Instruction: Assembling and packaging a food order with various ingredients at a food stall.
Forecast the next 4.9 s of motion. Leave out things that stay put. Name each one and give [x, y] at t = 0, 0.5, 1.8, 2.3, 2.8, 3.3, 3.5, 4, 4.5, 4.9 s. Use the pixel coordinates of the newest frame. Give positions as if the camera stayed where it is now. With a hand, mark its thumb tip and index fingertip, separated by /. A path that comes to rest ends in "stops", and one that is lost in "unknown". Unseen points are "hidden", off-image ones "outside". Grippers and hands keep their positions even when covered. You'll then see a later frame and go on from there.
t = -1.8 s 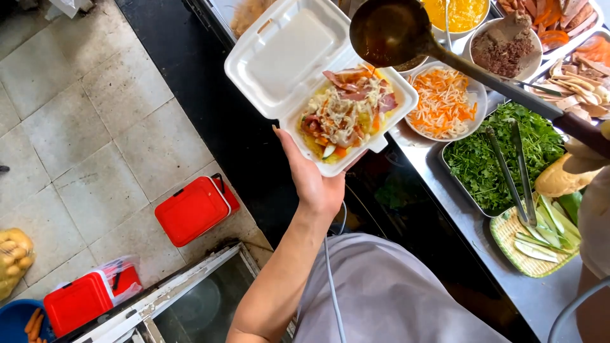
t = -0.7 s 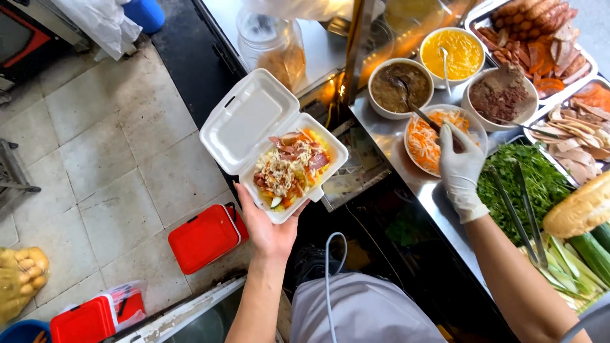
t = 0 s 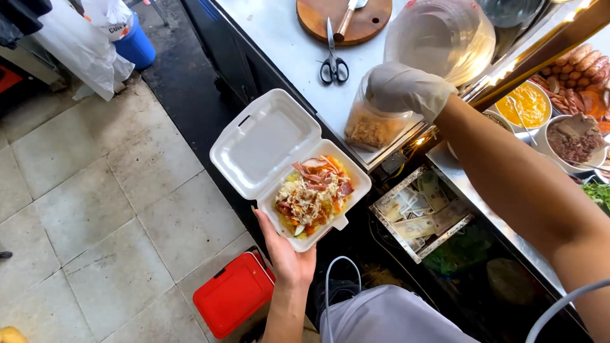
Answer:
white foam takeaway box: [291, 171] [296, 162] [284, 91] [302, 81] [295, 89] [322, 140] [384, 207] outside outside outside
clear jar of fried shallots: [376, 116] [379, 97] [380, 79] [380, 79] [380, 79] [380, 79] [380, 79] [380, 79] hidden hidden
left hand: [255, 213]/[277, 185] [261, 200]/[282, 174] [238, 109]/[272, 102] [252, 94]/[288, 90] [245, 96]/[286, 93] [260, 131]/[299, 134] [319, 184]/[360, 191] [569, 342]/outside outside outside
right hand: [381, 99]/[381, 97] [368, 93]/[366, 90] [375, 81]/[377, 71] [319, 84]/[316, 72] [364, 62]/[362, 52] [416, 94]/[402, 94] [483, 171]/[446, 161] outside outside outside

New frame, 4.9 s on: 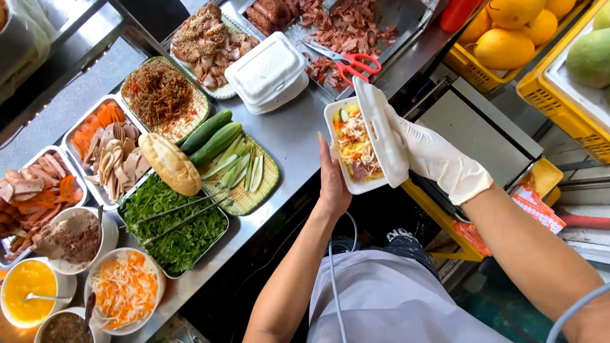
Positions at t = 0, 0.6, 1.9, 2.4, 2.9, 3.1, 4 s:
white foam takeaway box: [366, 138] [362, 90] [325, 135] hidden hidden hidden hidden
left hand: [325, 139]/[356, 128] [311, 119]/[352, 104] [314, 160]/[290, 147] unknown
right hand: [389, 112]/[364, 115] [377, 69]/[349, 83] [308, 143]/[313, 121] outside unknown

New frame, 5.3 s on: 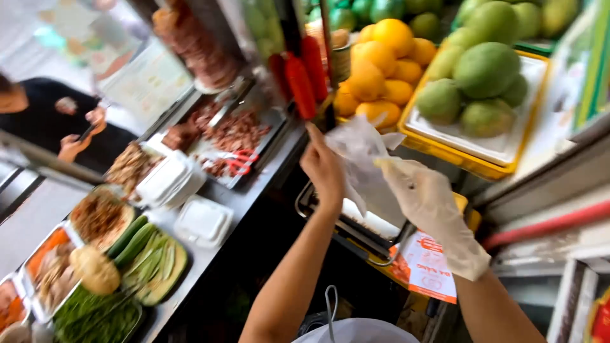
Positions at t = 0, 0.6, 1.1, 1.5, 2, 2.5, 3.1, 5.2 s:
clear plastic carry bag: [367, 167] [251, 291] [281, 243] [285, 184] [312, 155] [306, 197] [297, 156] [267, 170]
left hand: [319, 130]/[333, 159] [211, 268]/[250, 273] [266, 233]/[267, 238] [248, 193]/[248, 193] [273, 180]/[262, 167] [273, 209]/[268, 204] [256, 153]/[266, 149] [200, 175]/[219, 161]
right hand: [393, 168]/[388, 167] [235, 281]/[227, 264] [268, 213]/[282, 190] [320, 162]/[322, 164] [341, 125]/[330, 120] [358, 33]/[357, 29] [400, 10]/[399, 14] outside

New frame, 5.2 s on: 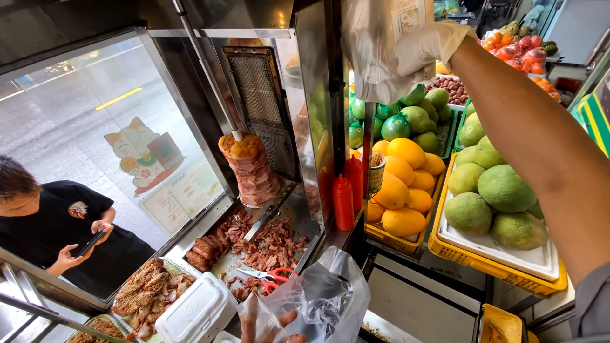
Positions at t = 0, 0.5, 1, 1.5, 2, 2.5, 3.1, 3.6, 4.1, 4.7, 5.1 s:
white foam takeaway box: [225, 338] [225, 338] [225, 338] [225, 338] outside outside outside outside stops
white foam takeaway box: [193, 309] [193, 309] [193, 309] [193, 309] [193, 309] [193, 309] [193, 309] [193, 309] [210, 299] outside [252, 331]
clear plastic carry bag: [315, 303] [320, 318] [328, 339] outside outside outside outside outside outside outside outside
white plastic spoon: hidden hidden [350, 203] outside outside hidden hidden hidden hidden hidden hidden
right hand: [412, 73]/[425, 73] [382, 46]/[389, 46] [332, 227]/[324, 225] outside outside outside outside outside [210, 305]/[212, 278] [256, 342]/outside outside

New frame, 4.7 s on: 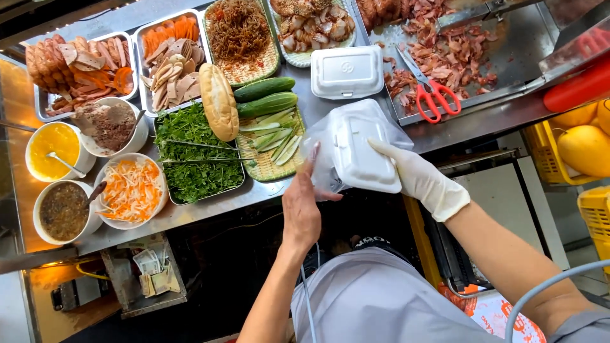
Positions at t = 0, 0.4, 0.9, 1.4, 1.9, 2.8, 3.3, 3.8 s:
white foam takeaway box: [355, 143] [355, 143] [355, 143] [355, 143] [355, 143] [355, 143] [300, 190] [308, 173]
white foam takeaway box: [365, 151] [354, 132] [333, 148] [333, 148] [333, 148] [333, 148] [339, 140] [337, 127]
white foam takeaway box: [347, 71] [347, 71] [335, 70] [378, 51] [353, 156] [311, 145] [330, 145] [328, 129]
clear plastic carry bag: [351, 145] [354, 142] [347, 151] [344, 157] [335, 154] [310, 154] [331, 138] [331, 131]
left hand: [300, 173]/[314, 148] [319, 174]/[319, 144] [313, 167]/[310, 164] [281, 155]/[300, 140] [293, 168]/[313, 143] [271, 136]/[268, 99] [327, 96]/[312, 43] [351, 145]/[352, 98]
right hand: [374, 143]/[356, 143] [360, 147]/[349, 154] [329, 59]/[337, 36] [380, 53]/[380, 46] [371, 141]/[354, 144] [352, 145]/[347, 122] [380, 143]/[381, 133] [387, 138]/[376, 104]

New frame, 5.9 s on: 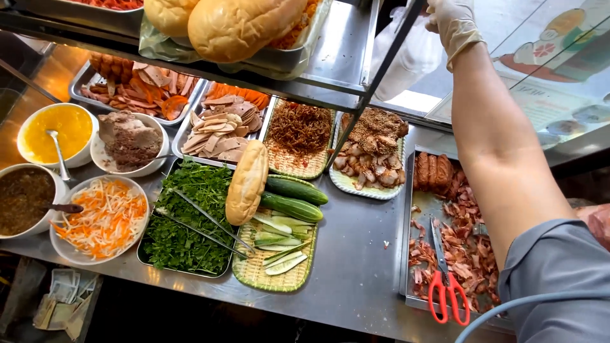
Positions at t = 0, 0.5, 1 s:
right hand: outside/[427, 3] [433, 11]/[430, 17] [430, 64]/[440, 47]

